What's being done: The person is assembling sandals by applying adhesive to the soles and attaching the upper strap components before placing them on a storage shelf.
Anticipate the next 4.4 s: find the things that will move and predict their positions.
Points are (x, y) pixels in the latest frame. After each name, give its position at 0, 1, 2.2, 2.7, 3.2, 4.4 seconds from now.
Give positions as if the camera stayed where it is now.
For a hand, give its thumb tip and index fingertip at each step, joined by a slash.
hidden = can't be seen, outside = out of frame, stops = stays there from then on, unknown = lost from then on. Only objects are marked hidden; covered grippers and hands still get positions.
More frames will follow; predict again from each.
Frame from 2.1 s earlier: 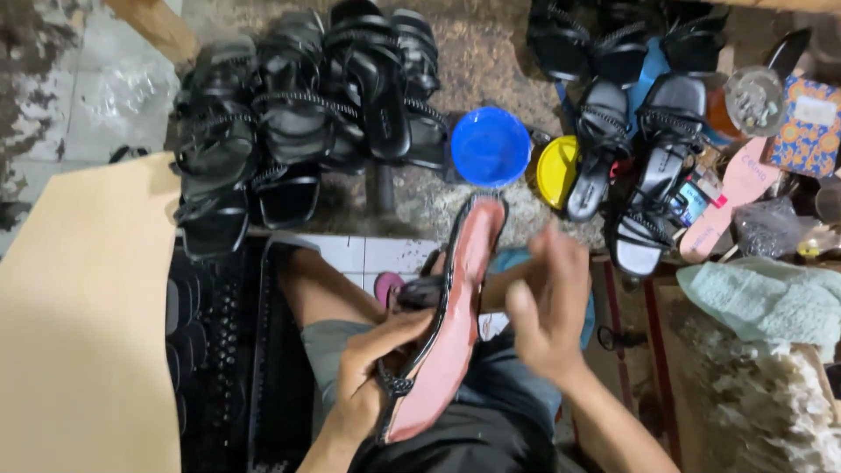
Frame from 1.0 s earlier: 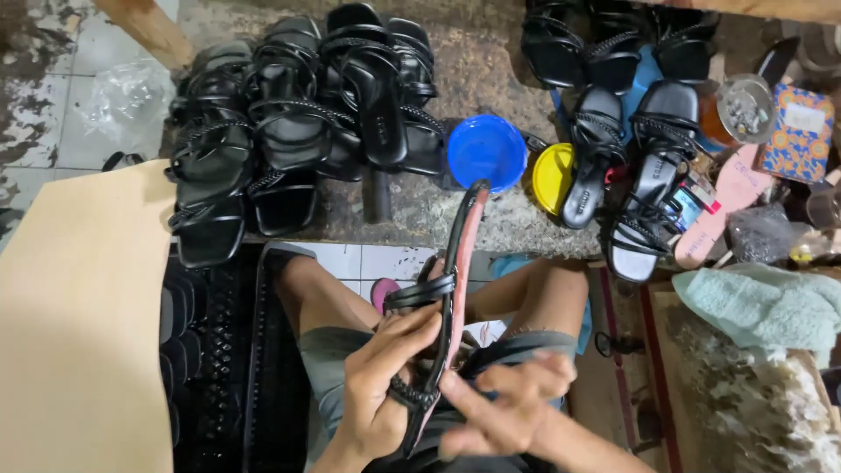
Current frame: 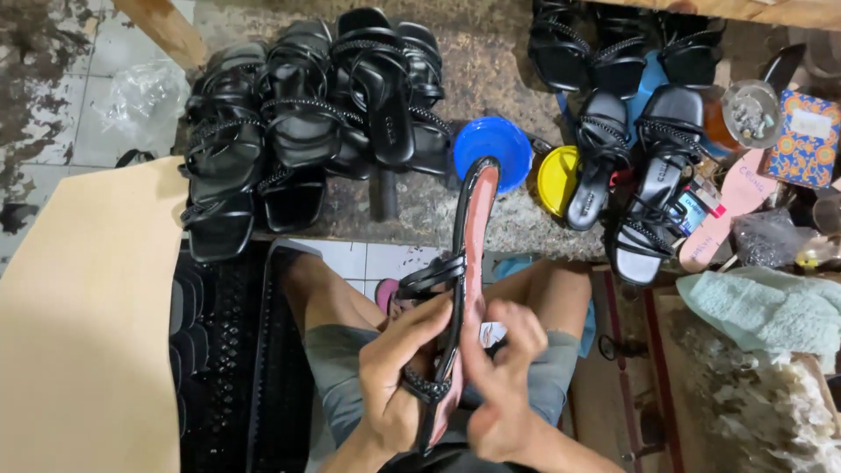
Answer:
black strappy sandal with pink underside: (460, 302) (465, 322) (473, 332) (472, 330) (475, 328) (483, 326)
left hand: (437, 354)/(447, 310) (440, 366)/(455, 322) (460, 357)/(474, 316) (453, 357)/(474, 314) (452, 358)/(476, 311) (454, 361)/(484, 311)
right hand: (491, 422)/(461, 336) (480, 457)/(462, 385) (492, 436)/(469, 377) (481, 449)/(471, 376) (479, 455)/(465, 388) (495, 471)/(470, 414)

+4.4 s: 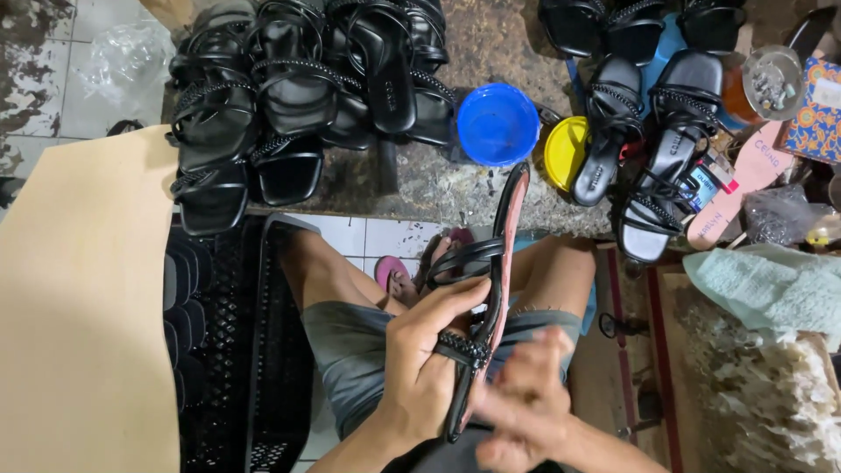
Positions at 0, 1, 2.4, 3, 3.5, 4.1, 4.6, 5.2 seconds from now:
black strappy sandal with pink underside: (489, 302) (441, 285) (468, 293) (469, 292) (419, 280) (425, 305) (438, 313) (432, 291)
left hand: (458, 338)/(490, 286) (423, 298)/(438, 260) (446, 291)/(471, 264) (444, 302)/(470, 267) (384, 291)/(403, 263) (417, 321)/(425, 280) (432, 288)/(478, 279) (413, 265)/(452, 267)
right hand: (500, 451)/(474, 393) (488, 168)/(503, 146) (460, 432)/(445, 368) (454, 411)/(441, 355) (480, 169)/(499, 132) (509, 276)/(470, 236) (502, 321)/(476, 260) (456, 318)/(457, 242)

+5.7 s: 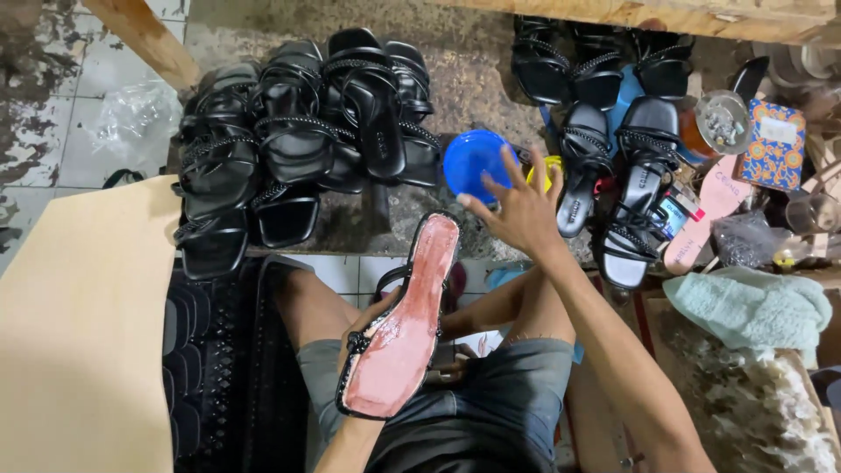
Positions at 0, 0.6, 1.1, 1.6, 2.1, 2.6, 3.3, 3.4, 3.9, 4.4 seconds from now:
black strappy sandal with pink underside: (407, 318) (426, 291) (426, 299) (426, 307) (417, 332) (420, 315) (423, 289) (416, 299) (418, 329) (411, 354)
left hand: (394, 296)/(419, 283) (403, 297)/(417, 270) (401, 289)/(423, 271) (392, 296)/(416, 275) (383, 298)/(407, 277) (378, 291)/(403, 266) (391, 278)/(416, 248) (392, 275)/(417, 245) (361, 307)/(387, 271) (316, 306)/(344, 267)
right hand: (465, 197)/(485, 166) (427, 402)/(420, 328) (435, 446)/(397, 382) (429, 432)/(412, 353) (457, 363)/(474, 285) (432, 431)/(435, 343) (431, 424)/(404, 356) (441, 403)/(418, 346) (454, 350)/(466, 296) (524, 305)/(516, 220)

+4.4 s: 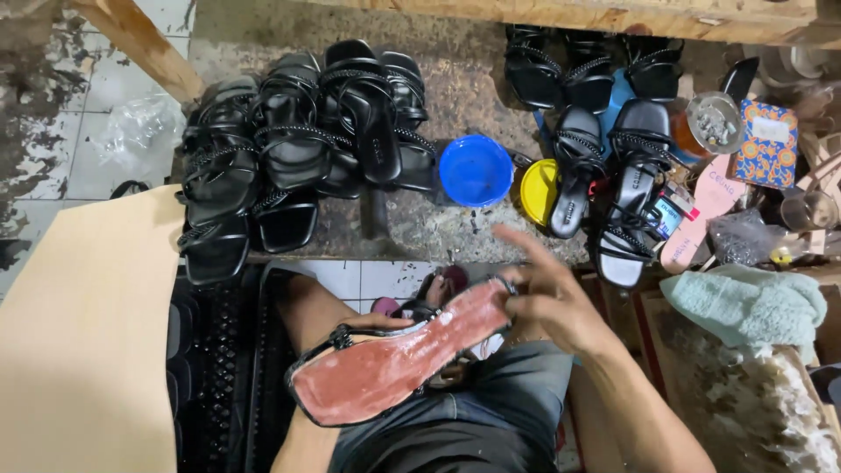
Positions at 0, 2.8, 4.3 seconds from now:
black strappy sandal with pink underside: (405, 355) outside outside
right hand: (514, 305)/(505, 224) outside (827, 104)/outside

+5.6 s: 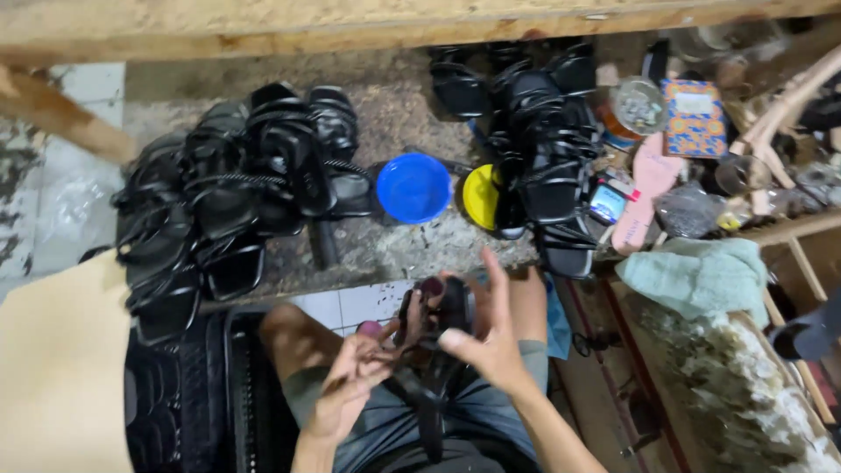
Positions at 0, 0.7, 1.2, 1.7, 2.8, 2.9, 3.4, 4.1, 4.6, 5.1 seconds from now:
black two-strap sandal with pink underside: (434, 361) (347, 383) (340, 333) (348, 361) (346, 365) (350, 369) (354, 375) (374, 400) (363, 401) (368, 407)
left hand: (374, 387)/(383, 342) (362, 385)/(364, 326) (370, 388)/(363, 302) (391, 422)/(388, 349) (391, 448)/(384, 348) (397, 451)/(392, 347) (393, 453)/(396, 345) (396, 454)/(416, 357) (389, 446)/(416, 358) (393, 440)/(422, 358)
right hand: (441, 337)/(481, 253) (399, 230)/(408, 186) (451, 282)/(420, 264) (420, 431)/(409, 344) (431, 455)/(416, 398) (438, 430)/(421, 360) outside/(412, 418) (433, 465)/(424, 404) (451, 462)/(440, 387) (447, 445)/(438, 370)

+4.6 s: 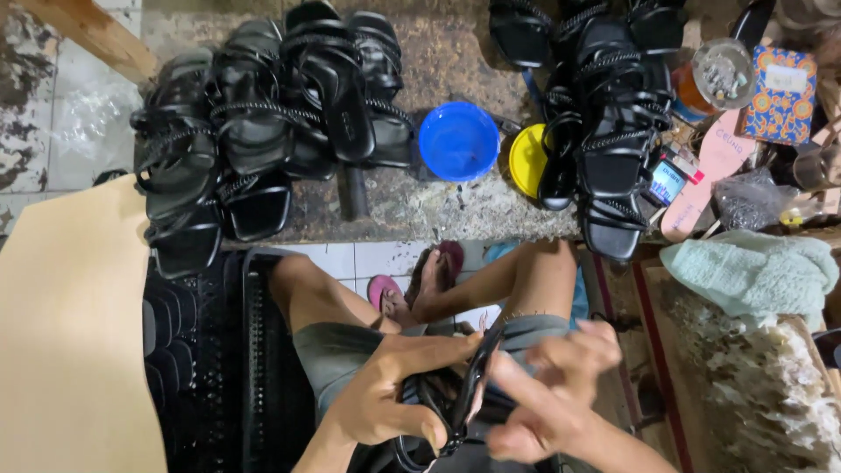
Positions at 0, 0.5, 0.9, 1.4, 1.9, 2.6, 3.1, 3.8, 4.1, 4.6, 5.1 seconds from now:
black two-strap sandal with pink underside: (463, 398) (459, 402) (457, 401) (461, 402) (460, 401) (440, 364) (387, 344) (450, 373) (454, 380) stops
left hand: (445, 429)/(474, 337) (447, 422)/(475, 335) (451, 412)/(475, 327) (453, 406)/(478, 323) (445, 395)/(479, 320) (350, 348)/(418, 349) (359, 331)/(394, 298) (386, 414)/(437, 376) (389, 431)/(446, 394) (398, 437)/(453, 402) (398, 426)/(451, 388)
right hand: (506, 450)/(496, 369) (500, 430)/(492, 350) (496, 463)/(489, 378) (497, 444)/(471, 390) (486, 450)/(472, 394) (495, 317)/(556, 223) (445, 187)/(458, 158) (496, 404)/(477, 335) (502, 427)/(484, 364) (505, 428)/(493, 373) (495, 438)/(487, 378)

